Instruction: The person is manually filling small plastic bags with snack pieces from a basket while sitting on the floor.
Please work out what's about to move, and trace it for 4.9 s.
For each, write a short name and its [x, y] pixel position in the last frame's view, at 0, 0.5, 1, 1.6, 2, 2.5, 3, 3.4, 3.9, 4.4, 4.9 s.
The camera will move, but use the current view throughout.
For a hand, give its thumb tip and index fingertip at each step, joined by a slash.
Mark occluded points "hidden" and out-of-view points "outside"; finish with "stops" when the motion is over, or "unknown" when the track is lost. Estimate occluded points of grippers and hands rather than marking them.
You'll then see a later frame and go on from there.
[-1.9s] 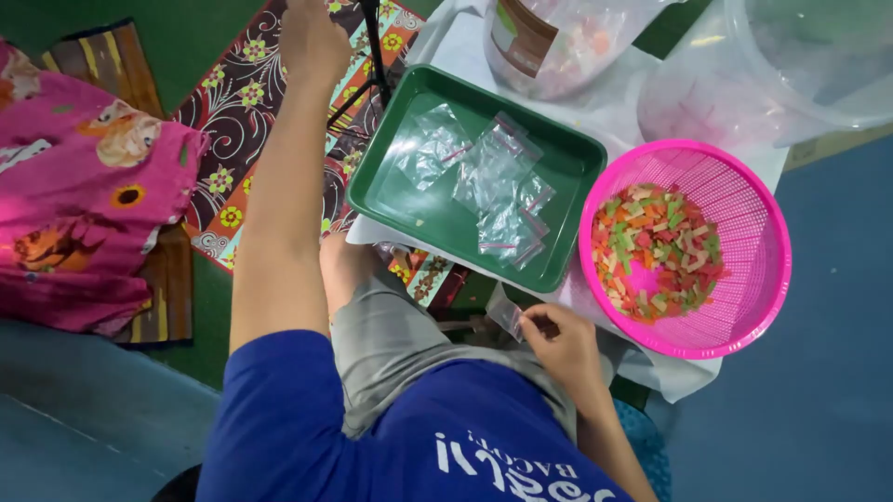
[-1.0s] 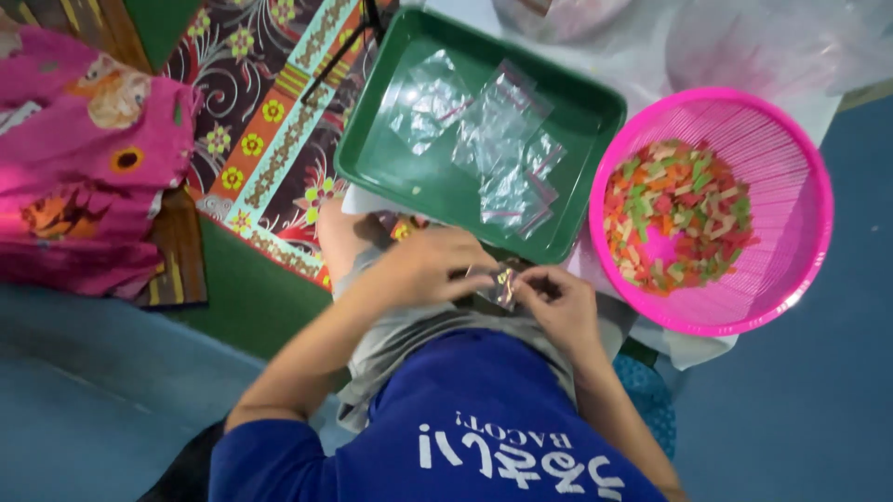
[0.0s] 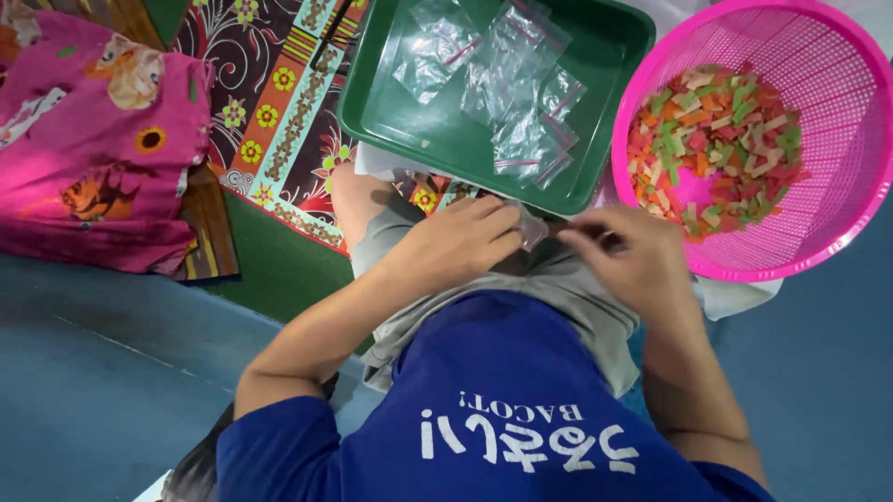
small clear zip bag: [529, 229] [511, 210] stops
left hand: [513, 231]/[513, 235] [496, 239]/[507, 223] [491, 234]/[503, 222] [488, 233]/[496, 220] stops
right hand: [566, 234]/[573, 221] [658, 235]/[672, 199] [664, 235]/[668, 223] [671, 236]/[678, 217] [679, 242]/[680, 221] [682, 238]/[679, 219] stops

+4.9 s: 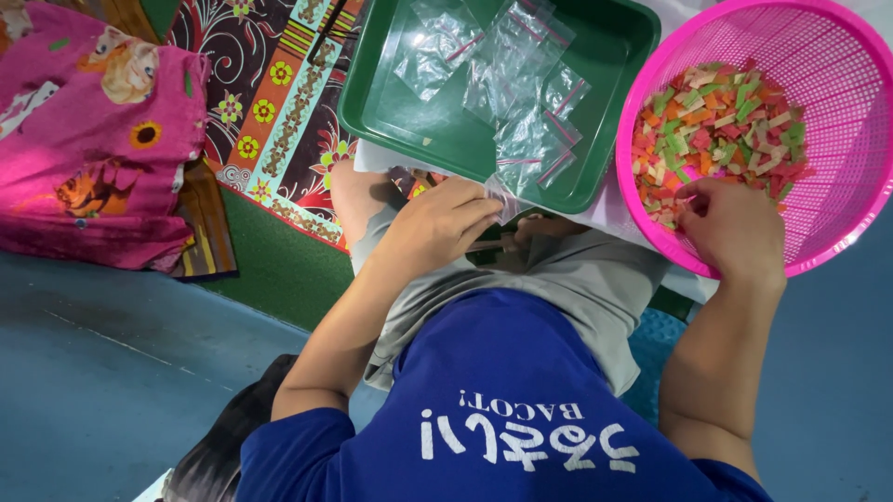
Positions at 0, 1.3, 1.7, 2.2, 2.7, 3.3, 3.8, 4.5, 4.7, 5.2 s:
right hand: [687, 219]/[687, 202] [690, 214]/[688, 206] [689, 216]/[687, 205] [702, 186]/[704, 167] [699, 187]/[704, 175] [703, 186]/[706, 172] [693, 188]/[699, 178] [698, 191]/[704, 177] stops

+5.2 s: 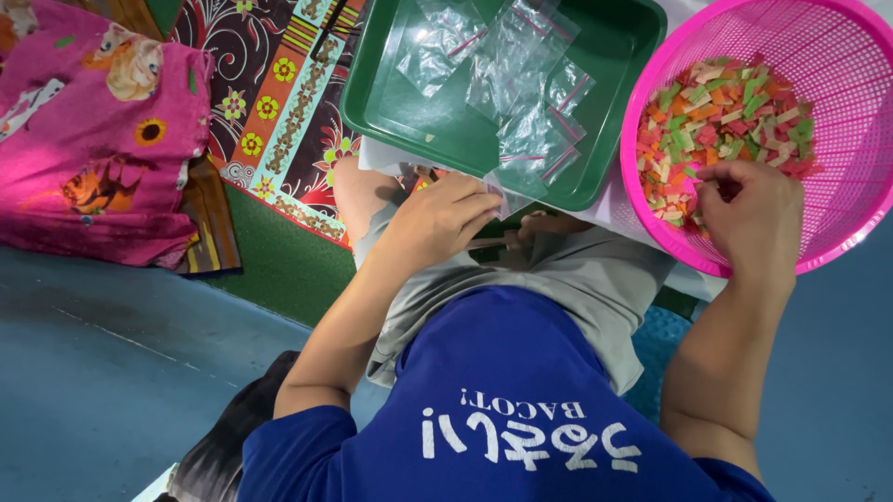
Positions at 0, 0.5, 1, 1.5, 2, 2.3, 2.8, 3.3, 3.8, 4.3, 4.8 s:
small clear zip bag: [511, 188] [511, 189] [511, 189] [511, 190] [511, 191] [510, 192] [511, 192] [511, 192] [509, 179] [513, 120] [502, 122]
left hand: [489, 213]/[497, 201] [489, 214]/[497, 202] [489, 214]/[498, 202] [489, 214]/[498, 202] [489, 214]/[497, 202] [489, 215]/[497, 203] [489, 216]/[497, 202] [489, 216]/[497, 202] [492, 204]/[497, 191] [497, 129]/[500, 109] [494, 130]/[490, 116]
right hand: [707, 189]/[710, 172] [706, 194]/[708, 174] [705, 194]/[706, 177] [707, 194]/[707, 175] [706, 196]/[707, 176] [707, 196]/[707, 176] [707, 197]/[708, 176] [711, 195]/[711, 175] [727, 167]/[726, 160] [564, 132]/[568, 112] [504, 126]/[506, 100]

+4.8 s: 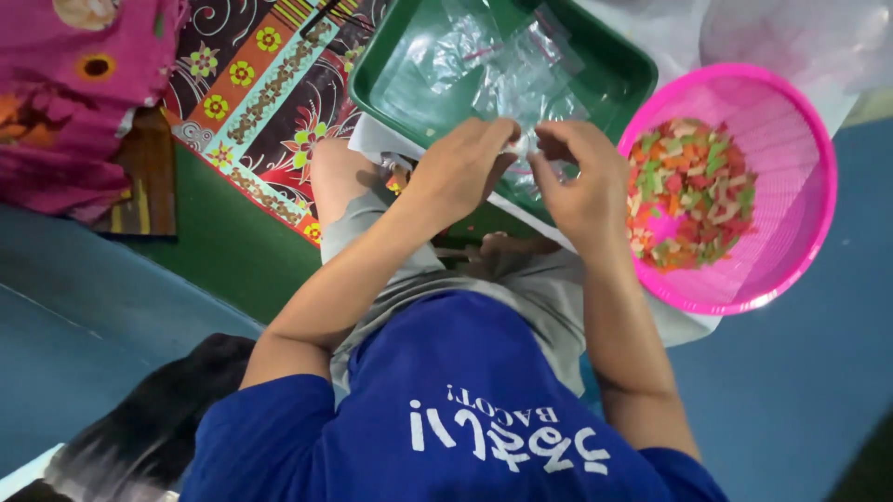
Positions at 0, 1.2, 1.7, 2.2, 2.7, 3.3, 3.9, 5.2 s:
small clear zip bag: [523, 145] [524, 179] hidden hidden hidden hidden hidden hidden
small clear zip bag: [438, 64] [438, 64] [438, 64] [438, 64] [448, 45] [498, 165] [527, 217] [515, 228]
left hand: [511, 151]/[512, 137] [518, 181]/[509, 179] [501, 188]/[509, 155] [478, 186]/[488, 163] [455, 87]/[444, 69] [477, 165]/[483, 169] [528, 220]/[538, 187] [513, 233]/[513, 227]
right hand: [526, 149]/[535, 126] [521, 182]/[527, 180] [806, 119]/[791, 121] unknown

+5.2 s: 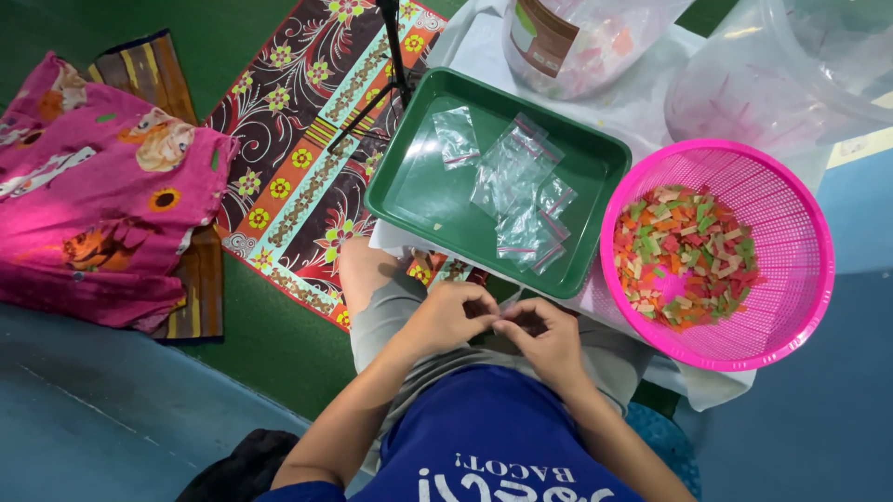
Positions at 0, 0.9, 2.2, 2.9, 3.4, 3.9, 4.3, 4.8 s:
small clear zip bag: [500, 315] [514, 321] [498, 313] [499, 314] [482, 269] [478, 243] [484, 223] [486, 240]
red-orange snack piece: hidden hidden hidden hidden hidden hidden [549, 233] [490, 225]
left hand: [496, 321]/[495, 315] [496, 329]/[502, 319] [488, 324]/[488, 317] [488, 324]/[487, 318] [471, 279]/[475, 269] [476, 254]/[475, 245] [479, 240]/[480, 220] [482, 238]/[478, 213]
right hand: [494, 326]/[506, 316] [521, 332]/[528, 324] [640, 305]/[634, 296] [640, 305]/[639, 297] [646, 286]/[653, 276] [648, 268]/[655, 257] [557, 238]/[564, 225] [496, 233]/[495, 217]

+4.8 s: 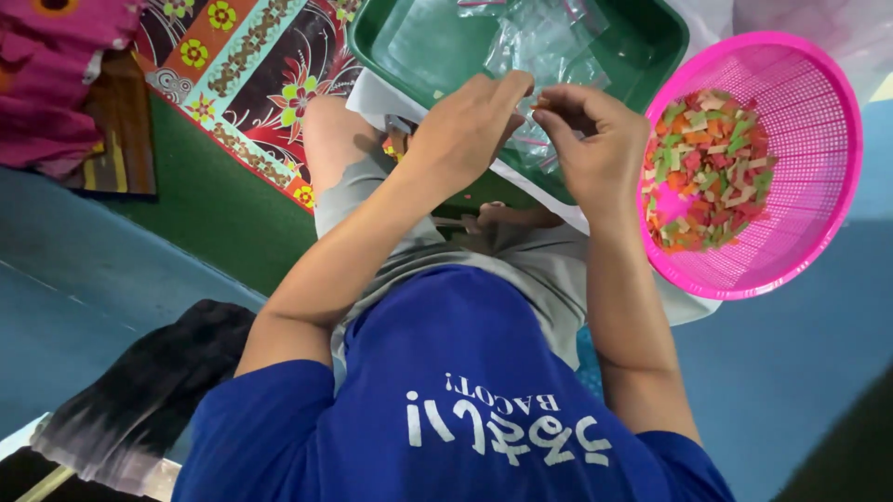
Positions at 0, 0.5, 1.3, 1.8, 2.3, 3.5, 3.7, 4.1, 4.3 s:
small clear zip bag: [527, 123] [529, 127] [538, 143] [539, 160] hidden hidden hidden hidden hidden
left hand: [518, 121]/[523, 85] [516, 125]/[524, 92] [528, 136]/[525, 128] [527, 158]/[530, 152] [528, 190]/[538, 142] [508, 202]/[519, 187] stops
right hand: [540, 116]/[546, 95] [538, 121]/[545, 98] [540, 153]/[545, 137] [537, 162]/[543, 158] [779, 152]/[777, 152] [602, 426]/[579, 408] [603, 437]/[598, 432] [613, 437]/[598, 425] [615, 435]/[590, 416]

